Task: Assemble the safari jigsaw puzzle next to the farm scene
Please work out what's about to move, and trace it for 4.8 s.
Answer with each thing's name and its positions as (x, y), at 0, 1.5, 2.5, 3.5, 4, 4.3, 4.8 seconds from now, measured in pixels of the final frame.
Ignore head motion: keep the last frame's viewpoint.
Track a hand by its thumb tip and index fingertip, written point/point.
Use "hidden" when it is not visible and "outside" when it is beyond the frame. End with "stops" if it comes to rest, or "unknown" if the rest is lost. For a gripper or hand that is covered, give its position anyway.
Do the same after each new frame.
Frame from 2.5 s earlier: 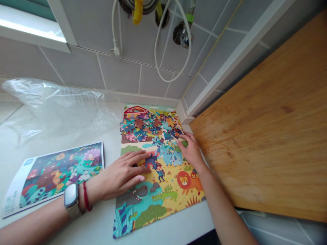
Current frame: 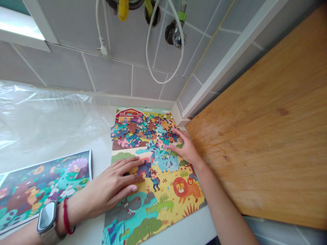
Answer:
blue patterned puzzle piece: (167, 142) (153, 157) stops
left hand: (134, 188)/(141, 182) (137, 191)/(139, 182) (136, 189)/(141, 183) (134, 195)/(142, 182) (134, 192)/(138, 184) stops
right hand: (171, 143)/(173, 130) (154, 159)/(153, 153) (156, 164)/(152, 156) (137, 147)/(133, 140) (123, 135)/(120, 123) (145, 131)/(144, 121) (119, 138)/(114, 128)

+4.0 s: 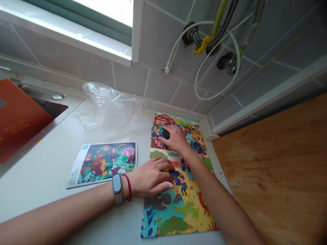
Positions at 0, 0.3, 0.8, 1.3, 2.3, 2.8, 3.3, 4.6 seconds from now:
right hand: (160, 137)/(159, 126) (177, 137)/(177, 128) (156, 139)/(154, 129) (172, 135)/(173, 123) (159, 137)/(159, 128) (173, 137)/(174, 131) (185, 139)/(186, 136) (191, 143)/(194, 134)

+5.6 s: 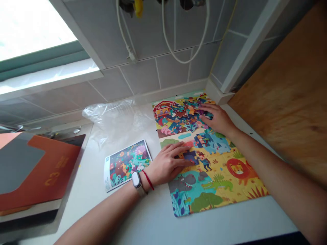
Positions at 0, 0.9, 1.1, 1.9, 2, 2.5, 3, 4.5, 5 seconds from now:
multicolored puzzle piece: hidden hidden hidden hidden hidden (163, 124) (158, 121) (192, 156) (192, 155)
left hand: (186, 165)/(194, 164) (188, 167)/(191, 153) (189, 167)/(191, 150) (188, 167)/(191, 149) (188, 167)/(191, 149) (166, 128)/(165, 116) (158, 126)/(159, 115) (193, 166)/(189, 153) (192, 168)/(188, 151)

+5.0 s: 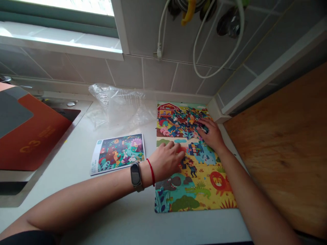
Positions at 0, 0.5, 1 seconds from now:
left hand: (180, 171)/(180, 155) (178, 171)/(180, 154) (187, 164)/(188, 147)
right hand: (197, 127)/(196, 121) (197, 128)/(194, 123) (219, 120)/(213, 119)

